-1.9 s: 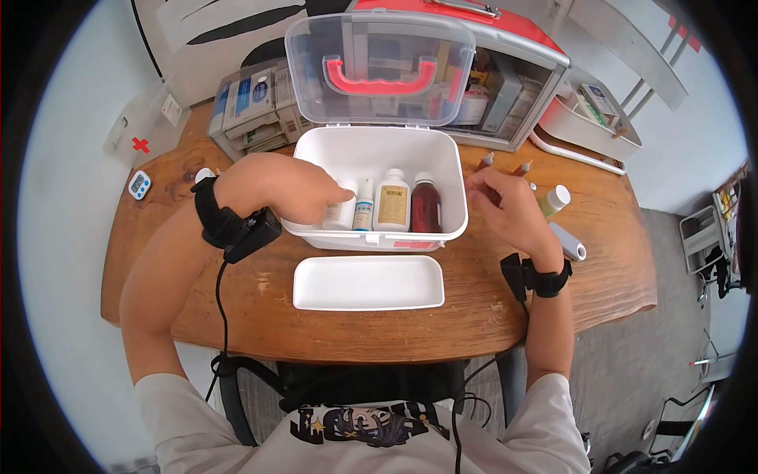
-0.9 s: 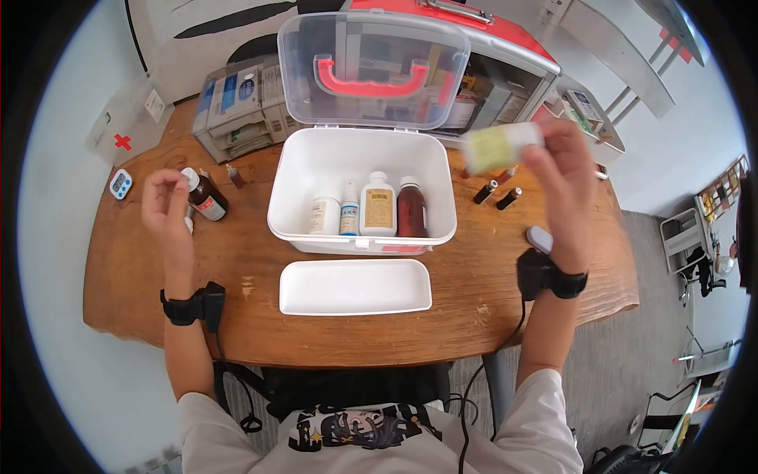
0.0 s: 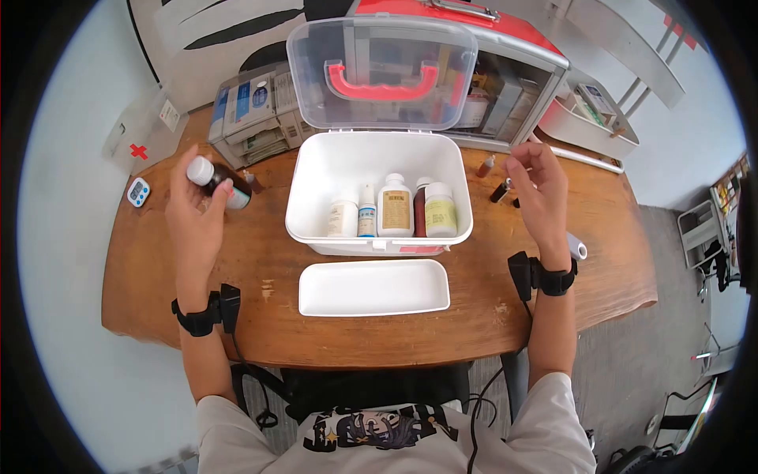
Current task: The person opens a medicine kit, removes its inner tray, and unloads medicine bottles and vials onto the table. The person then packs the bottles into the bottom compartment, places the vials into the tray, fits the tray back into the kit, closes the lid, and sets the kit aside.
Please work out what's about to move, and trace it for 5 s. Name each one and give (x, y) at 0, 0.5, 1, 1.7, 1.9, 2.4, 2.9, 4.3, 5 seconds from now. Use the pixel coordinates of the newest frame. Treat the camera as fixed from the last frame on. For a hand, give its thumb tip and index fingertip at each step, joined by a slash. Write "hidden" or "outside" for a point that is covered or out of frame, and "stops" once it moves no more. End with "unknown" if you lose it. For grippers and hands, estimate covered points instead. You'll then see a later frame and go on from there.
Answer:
brown syrup bottle with red and white label: (219, 182) (399, 194) (405, 204) stops
white digital thermometer: hidden hidden (204, 244) (200, 246) (190, 242) (343, 178) (343, 203) stops
translucent gray tube case: (574, 245) (574, 245) (574, 245) (551, 234) (545, 196) (375, 216) (361, 202) stops
dark glass vial with blue label: hidden hidden (540, 208) (559, 191) (559, 191) (559, 191) (580, 169) (522, 193) (442, 289)
reddish-brown plastic ampoule: hidden (216, 210) (216, 210) (216, 210) (216, 210) (216, 210) (216, 210) (222, 212) (297, 280)
left hand: (225, 181)/(204, 146) (417, 176)/(405, 149) (239, 145)/(254, 148) (199, 269)/(192, 258) (195, 267)/(191, 248) (347, 206)/(326, 179) (316, 184)/(308, 189) (236, 215)/(232, 207) (297, 279)/(295, 242)
right hand: (514, 158)/(515, 153) (510, 161)/(513, 152) (557, 204)/(560, 193) (558, 252)/(560, 227) (545, 220)/(544, 183) (387, 189)/(402, 184) (582, 172)/(590, 164) (513, 203)/(521, 200) (446, 291)/(440, 261)

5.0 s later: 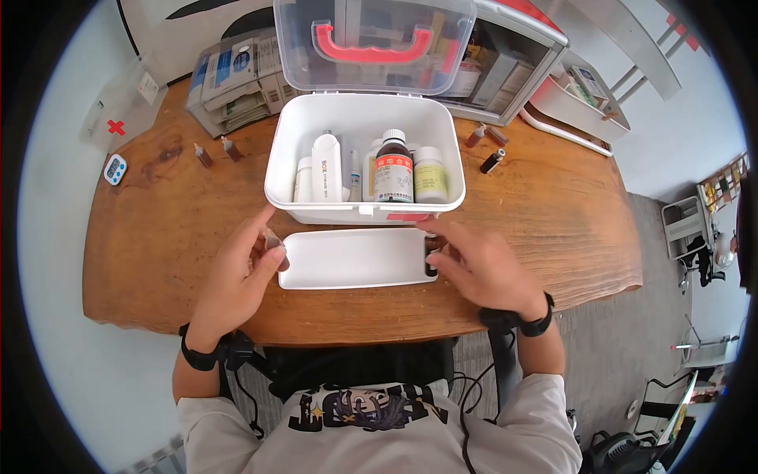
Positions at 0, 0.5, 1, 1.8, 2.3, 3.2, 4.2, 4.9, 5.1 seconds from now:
dark glass vial: (493, 161) (493, 161) (493, 161) (449, 256) (405, 264) (411, 261) stops
reddish-brown plastic ampoule: (276, 250) (291, 267) stops
reddish-brown plastic ampoule: (203, 155) (203, 155) (203, 155) (201, 158) (232, 148) (318, 263) (314, 271) stops
reddish-brown plastic ampoule: (231, 149) (231, 149) (231, 149) (231, 149) (231, 149) (231, 149) (231, 149) (252, 161) (255, 164)
reddish-brown plastic ampoule: (496, 136) (496, 136) (496, 136) (496, 136) (496, 136) (496, 129) (391, 254) (405, 264) (405, 264)
left hand: (276, 250)/(274, 209) (292, 258)/(284, 252) (292, 255)/(284, 235) (213, 152)/(203, 143) (230, 154)/(226, 141) (314, 278)/(312, 267) (229, 148)/(210, 131) (254, 164)/(262, 138) (267, 169)/(270, 155)
right hand: (435, 262)/(429, 230) (425, 272)/(420, 245) (504, 181)/(514, 162) (452, 265)/(446, 230) (410, 265)/(401, 250) (501, 139)/(505, 124) (395, 276)/(397, 266) (475, 141)/(481, 129) (470, 142)/(471, 133)

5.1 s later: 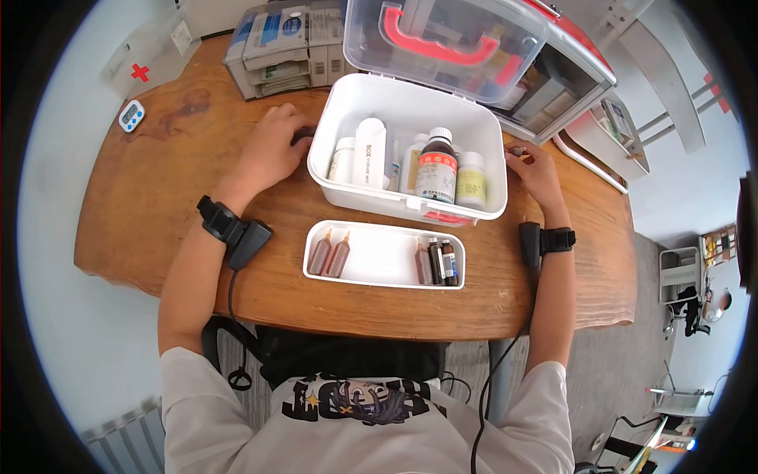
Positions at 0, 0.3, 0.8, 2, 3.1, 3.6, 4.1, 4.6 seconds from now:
white inner tray: (384, 255) (384, 255) (384, 255) (384, 255) (406, 245) (419, 108) stops
dark glass vial with blue label: (449, 263) (449, 263) hidden hidden (500, 252) (487, 128) stops
dark glass vial: (436, 261) (436, 261) hidden hidden (485, 252) (477, 124) stops
reddish-brown plastic ampoule: (320, 254) (320, 254) hidden hidden (301, 247) (349, 95) stops
reddish-brown plastic ampoule: (339, 256) (339, 256) (339, 256) (339, 256) (328, 246) (365, 100) stops
reddish-brown plastic ampoule: (302, 133) (266, 142) (372, 253) (364, 260) (382, 255) (400, 100) (397, 103) (393, 106)
reddish-brown plastic ampoule: (423, 263) (423, 263) hidden hidden (462, 253) (460, 123) stops
reddish-brown plastic ampoule: (518, 152) (550, 192) (429, 266) (415, 253) (454, 256) (447, 118) stops
left hand: (301, 142)/(307, 128) (267, 154)/(269, 128) (362, 265)/(372, 237) (344, 278)/(355, 240) (315, 289)/(344, 192) (363, 125)/(368, 68) (364, 118)/(361, 72) (368, 106)/(359, 72)
right hand: (506, 155)/(507, 146) (540, 201)/(544, 173) (429, 283)/(423, 259) (418, 275)/(412, 267) (498, 290)/(501, 203) (481, 156)/(492, 106) (482, 154)/(491, 110) (485, 139)/(490, 109)

